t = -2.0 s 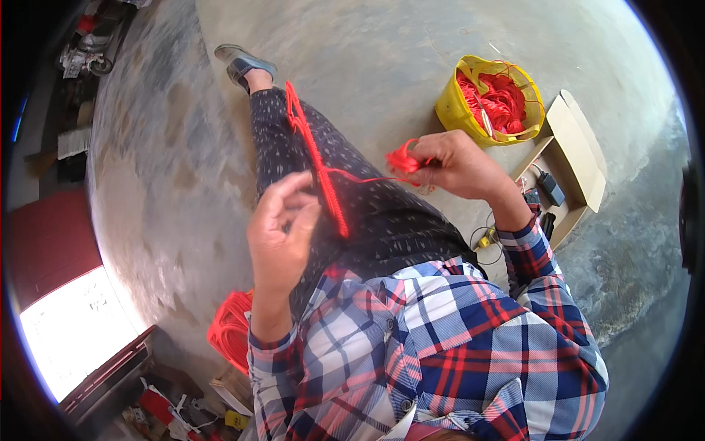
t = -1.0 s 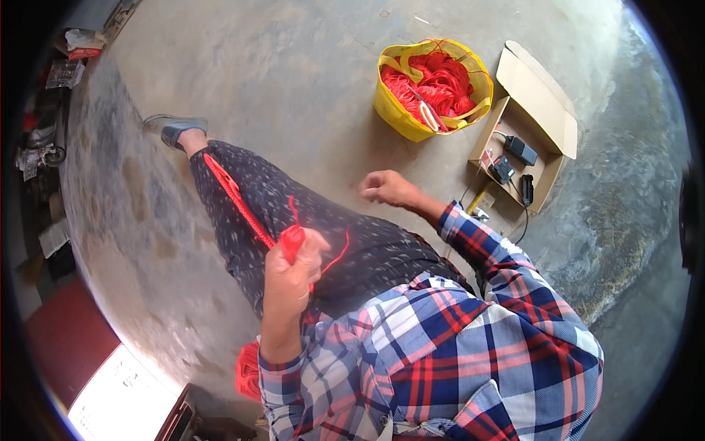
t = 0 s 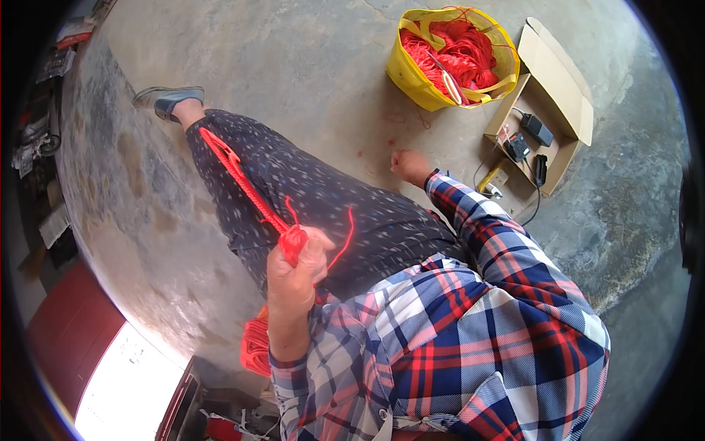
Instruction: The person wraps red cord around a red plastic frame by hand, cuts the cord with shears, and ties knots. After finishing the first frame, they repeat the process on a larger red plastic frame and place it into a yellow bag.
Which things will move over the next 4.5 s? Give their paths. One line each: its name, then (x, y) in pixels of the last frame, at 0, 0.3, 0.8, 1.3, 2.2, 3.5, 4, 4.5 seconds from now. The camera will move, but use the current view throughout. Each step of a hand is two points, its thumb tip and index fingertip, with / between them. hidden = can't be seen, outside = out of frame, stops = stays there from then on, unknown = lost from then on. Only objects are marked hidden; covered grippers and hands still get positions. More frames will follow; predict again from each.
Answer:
small red cord bundle: (293, 244) (297, 249) (307, 254) (309, 252) hidden (298, 242) (279, 224) (270, 228)
left hand: (315, 239)/(326, 245) (317, 244)/(328, 248) (326, 250)/(339, 253) (330, 246)/(340, 254) unknown
right hand: (392, 168)/(395, 164) (377, 173)/(379, 169) (379, 174)/(382, 172) (376, 178)/(373, 172) (427, 124)/(432, 124) (359, 150)/(353, 139) (314, 214)/(304, 196) (308, 228)/(296, 210)

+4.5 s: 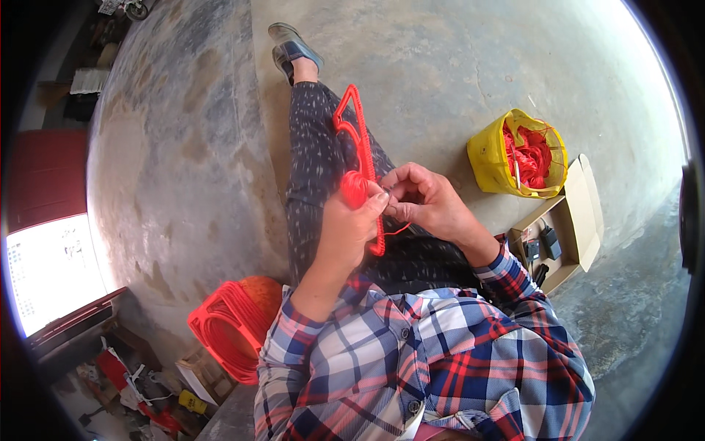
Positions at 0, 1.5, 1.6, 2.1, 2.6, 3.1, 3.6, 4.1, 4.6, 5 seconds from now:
small red cord bundle: (354, 190) (348, 187) (349, 187) (354, 185) (376, 195) (365, 170) (396, 200) (381, 180) (378, 174) (380, 208)
left hand: (382, 193)/(380, 193) (376, 191)/(370, 192) (375, 190)/(369, 191) (363, 185)/(358, 185) (371, 202)/(370, 189) (364, 178)/(369, 178) (385, 210)/(386, 205) (366, 194)/(376, 192) (371, 190)/(369, 185) (377, 207)/(376, 205)
right hand: (389, 208)/(387, 188) (438, 186)/(430, 189) (433, 197)/(426, 200) (388, 216)/(371, 193) (386, 200)/(388, 189) (388, 191)/(385, 201) (392, 183)/(391, 187) (389, 192)/(391, 199) (385, 196)/(392, 203) (381, 191)/(388, 197)

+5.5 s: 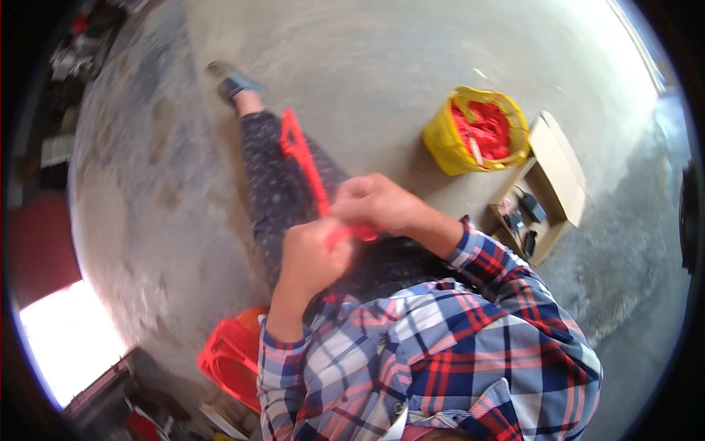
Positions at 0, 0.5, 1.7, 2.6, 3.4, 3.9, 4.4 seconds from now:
small red cord bundle: (352, 233) (367, 196) hidden hidden hidden hidden hidden
red and white scissors: (475, 149) (475, 149) (475, 149) (475, 149) (500, 149) (517, 182) (464, 215)
red cord skein: hidden (507, 130) (518, 111) (509, 128) (505, 136) stops
left hand: (342, 232)/(341, 229) (360, 211)/(357, 202) (306, 228)/(308, 222) stops
right hand: (338, 202)/(343, 207) (383, 176)/(371, 178) (516, 127)/(515, 119) (509, 134)/(512, 128) (492, 142)/(492, 140) (517, 170)/(511, 171) (457, 204)/(460, 204)

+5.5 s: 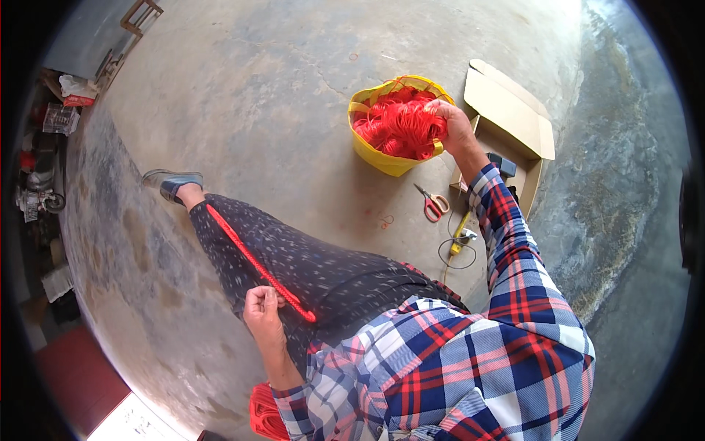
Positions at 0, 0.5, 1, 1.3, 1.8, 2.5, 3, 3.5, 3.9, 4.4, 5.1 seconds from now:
large red cord skein: (380, 132) (383, 127) (378, 117) (310, 208) (226, 328) (240, 341) (237, 342) (263, 335) (268, 333) (262, 333) (278, 312)
left hand: (269, 288)/(271, 291) (269, 287)/(271, 289) (277, 273)/(261, 257) (334, 240)/(336, 215) (186, 324)/(195, 299) (235, 345)/(199, 326) (244, 346)/(207, 334) (263, 332)/(237, 320) (270, 320)/(253, 312) (257, 318)/(249, 318) (269, 307)/(255, 292)
right hand: (433, 110)/(426, 106) (397, 116)/(391, 116) (399, 88)/(403, 92) (325, 165)/(309, 172) (374, 131)/(375, 124) (352, 197)/(349, 188) (372, 205)/(376, 206) (369, 202)/(370, 200) (392, 203)/(394, 203) (386, 194)/(388, 193) (323, 216)/(320, 213)

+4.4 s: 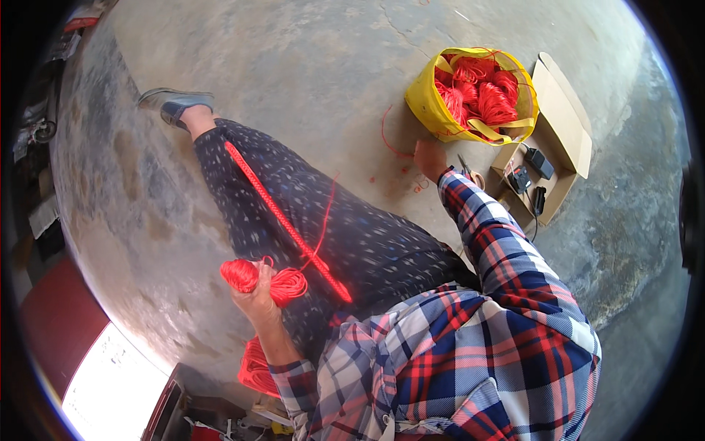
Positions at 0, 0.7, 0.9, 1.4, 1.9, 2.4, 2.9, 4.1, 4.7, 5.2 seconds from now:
large red cord skein: (263, 280) (282, 269) (288, 266) (294, 272) (288, 264) (298, 244) (324, 259) (327, 276) (327, 269) (332, 265)
left hand: (263, 266)/(254, 265) (285, 260)/(269, 239) (281, 273)/(271, 229) (293, 270)/(282, 231) (291, 256)/(272, 237) (308, 242)/(291, 230) (335, 250)/(319, 230) (321, 272)/(347, 247) (343, 271)/(342, 250) (338, 265)/(333, 249)
right hand: (418, 151)/(419, 150) (366, 166)/(362, 161) (330, 202)/(325, 200) (304, 253)/(299, 251) (327, 251)/(319, 250) (337, 263)/(325, 267) (320, 259)/(294, 227) (322, 256)/(304, 235) (318, 264)/(298, 240) (352, 256)/(297, 240)

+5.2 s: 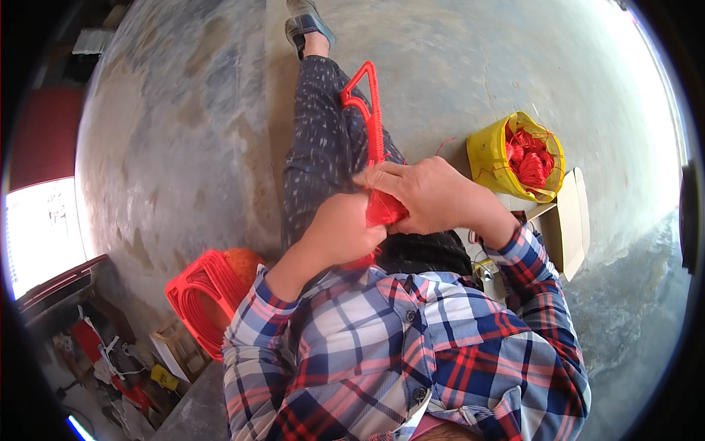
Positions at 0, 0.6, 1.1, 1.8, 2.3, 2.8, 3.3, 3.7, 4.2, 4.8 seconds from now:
large red cord skein: (377, 218) (350, 191) (393, 212) (352, 194) (373, 182) (360, 187) (386, 208) (382, 179) (373, 182) (412, 217)
left hand: (379, 223)/(381, 206) (362, 178)/(359, 168) (397, 226)/(388, 202) (346, 181)/(359, 168) (377, 184)/(372, 170) (355, 170)/(369, 156) (384, 216)/(379, 197) (377, 188)/(374, 174) (380, 173)/(374, 158) (397, 193)/(412, 169)
right hand: (401, 219)/(368, 171) (418, 222)/(422, 220) (382, 163)/(393, 167) (401, 177)/(408, 187) (396, 195)/(394, 177) (403, 190)/(409, 193) (395, 181)/(398, 182) (402, 179)/(395, 152) (405, 178)/(406, 139) (409, 212)/(391, 158)

